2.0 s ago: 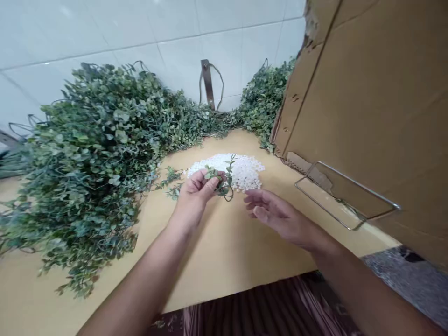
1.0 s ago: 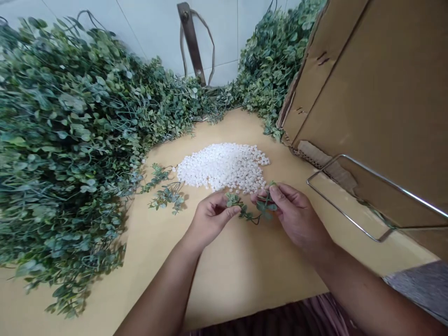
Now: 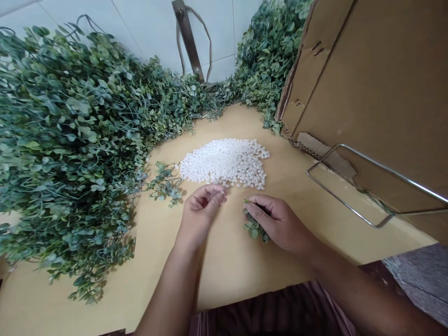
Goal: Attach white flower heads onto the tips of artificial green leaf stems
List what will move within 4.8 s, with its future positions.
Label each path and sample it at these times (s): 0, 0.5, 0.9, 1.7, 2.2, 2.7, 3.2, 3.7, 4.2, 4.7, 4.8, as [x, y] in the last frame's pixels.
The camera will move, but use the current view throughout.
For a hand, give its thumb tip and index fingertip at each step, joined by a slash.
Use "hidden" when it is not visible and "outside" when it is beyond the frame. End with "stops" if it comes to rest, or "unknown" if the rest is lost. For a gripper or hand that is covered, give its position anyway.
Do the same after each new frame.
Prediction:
green artificial leaf sprig: [255, 224] [247, 227] [247, 235] [251, 240] [253, 239] stops
small white flower head: [224, 192] [235, 202] [235, 204] [236, 208] [237, 209] [238, 210] [239, 208] stops
left hand: [227, 194]/[225, 191] [239, 205]/[236, 198] [238, 205]/[235, 200] [241, 212]/[236, 207] [242, 211]/[239, 204] [243, 212]/[238, 207] [243, 211]/[238, 206] [242, 207]/[238, 204] stops
right hand: [244, 205]/[251, 220] [240, 210]/[252, 223] [240, 211]/[249, 223] [239, 216]/[245, 227] [241, 216]/[246, 228] [241, 218]/[246, 228] [241, 217]/[245, 227] [241, 215]/[247, 227] stops

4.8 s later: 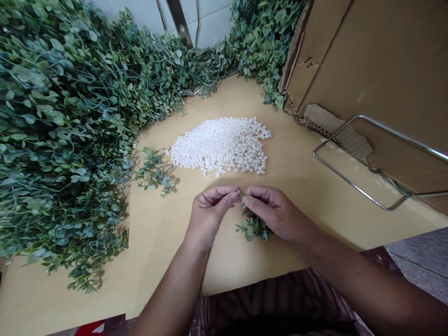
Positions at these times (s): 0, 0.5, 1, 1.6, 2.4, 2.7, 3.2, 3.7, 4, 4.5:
green artificial leaf sprig: [253, 225] [253, 225] [253, 227] [257, 228] [256, 230] stops
left hand: [242, 194]/[238, 191] [243, 198]/[237, 195] [248, 205]/[241, 204] [240, 197]/[237, 192] [244, 198]/[239, 193] stops

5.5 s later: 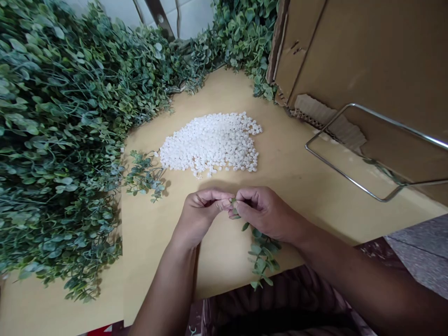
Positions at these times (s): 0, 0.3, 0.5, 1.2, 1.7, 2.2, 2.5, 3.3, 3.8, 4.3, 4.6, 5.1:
green artificial leaf sprig: [260, 247] [261, 250] [243, 221] [246, 215] [258, 227] [250, 229] [248, 222] [243, 221] stops
small white flower head: [231, 191] [231, 189] [231, 188] hidden hidden [234, 226] [234, 216] hidden hidden hidden [222, 197] [221, 197]
small white flower head: hidden hidden hidden hidden hidden hidden hidden [227, 211] [227, 213] [233, 215] stops
left hand: [237, 204]/[234, 200] [239, 202]/[235, 200] [228, 195]/[226, 186] [231, 223]/[228, 211] [250, 231]/[248, 220] [225, 207]/[230, 202] [210, 179]/[216, 175] [234, 215]/[228, 203] [235, 217]/[229, 209] [240, 218]/[233, 214] [242, 220]/[235, 217] [236, 216]/[233, 211]
right hand: [233, 207]/[243, 215] [232, 203]/[239, 214] [231, 192]/[237, 204] [243, 226]/[259, 180] [261, 228]/[251, 218] [256, 226]/[254, 226] [249, 218]/[258, 227] [236, 215]/[242, 228] [238, 216]/[240, 223] [242, 216]/[248, 228] [241, 218]/[244, 228] [239, 216]/[240, 226]

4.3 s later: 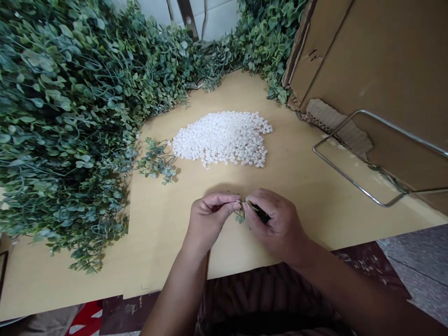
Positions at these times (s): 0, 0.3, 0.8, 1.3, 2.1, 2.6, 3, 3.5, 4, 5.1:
green artificial leaf sprig: [249, 210] [246, 208] [248, 207] [250, 209] [254, 202] [255, 202] [258, 200] [257, 199] [258, 200] [259, 202]
small white flower head: hidden [230, 186] [229, 186] [230, 191] [238, 194] [240, 196] [238, 192] hidden hidden hidden
small white flower head: [239, 202] [241, 205] [240, 202] [241, 197] [250, 192] stops
small white flower head: hidden hidden hidden hidden hidden [210, 165] [218, 177] [235, 192] [238, 195] [245, 199]
left hand: [246, 205]/[239, 201] [248, 208]/[241, 205] [243, 202]/[239, 199] [245, 209]/[238, 202] [202, 166]/[208, 165] [214, 169]/[210, 167] [228, 180]/[222, 178] [243, 195]/[239, 189] [245, 197]/[240, 190] [249, 199]/[247, 195]
right hand: [248, 204]/[251, 216] [247, 206]/[247, 217] [245, 204]/[244, 215] [238, 213]/[246, 213] [248, 203]/[247, 210] [248, 202]/[254, 214] [251, 201]/[255, 210] stops

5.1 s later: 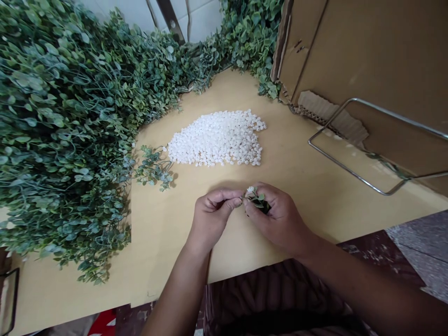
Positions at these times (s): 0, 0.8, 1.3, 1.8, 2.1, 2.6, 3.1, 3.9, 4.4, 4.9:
green artificial leaf sprig: [257, 201] [291, 206] hidden hidden hidden hidden hidden hidden hidden hidden
green artificial leaf sprig: [155, 172] [155, 172] [150, 171] [138, 179] [216, 206] [245, 207] [248, 209] [232, 200] [232, 203] [234, 204]
small white flower head: [250, 190] [302, 175] hidden hidden hidden hidden hidden hidden hidden hidden
small white flower head: hidden hidden hidden hidden hidden hidden [199, 163] [215, 177] [218, 181] [221, 182]
left hand: [246, 199]/[244, 195] [220, 208]/[222, 204] [170, 188]/[170, 177] [133, 193]/[132, 186] [205, 235]/[220, 230] [217, 232]/[229, 221] [195, 166]/[201, 163] [219, 180]/[216, 174] [223, 183]/[219, 178] [229, 185]/[222, 181]
right hand: [247, 199]/[254, 211] [300, 183]/[285, 191] unknown

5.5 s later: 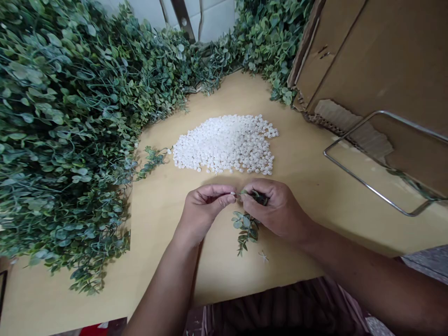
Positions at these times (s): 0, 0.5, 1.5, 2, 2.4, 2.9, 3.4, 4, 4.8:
green artificial leaf sprig: [246, 220] [246, 220] [245, 214] [247, 215] [247, 216] [247, 212] [249, 209] stops
small white flower head: [233, 193] [235, 195] [242, 189] [239, 198] [243, 197] [246, 193] [250, 194] [251, 198] [252, 197]
small white flower head: hidden hidden hidden hidden hidden [200, 173] [231, 194] [236, 197] [237, 196]
left hand: [241, 198]/[234, 191] [241, 199]/[235, 193] [231, 202]/[231, 205] [225, 194]/[226, 194] [199, 173]/[203, 168] [199, 176]/[199, 175] [237, 197]/[235, 189] [243, 201]/[237, 194] [245, 199]/[238, 193]
right hand: [244, 197]/[252, 209] [243, 199]/[247, 209] [239, 202]/[240, 198] [244, 201]/[242, 206] [242, 202]/[243, 208] [242, 201]/[244, 207] [246, 199]/[250, 205] [250, 199]/[256, 207] [246, 198]/[249, 205]

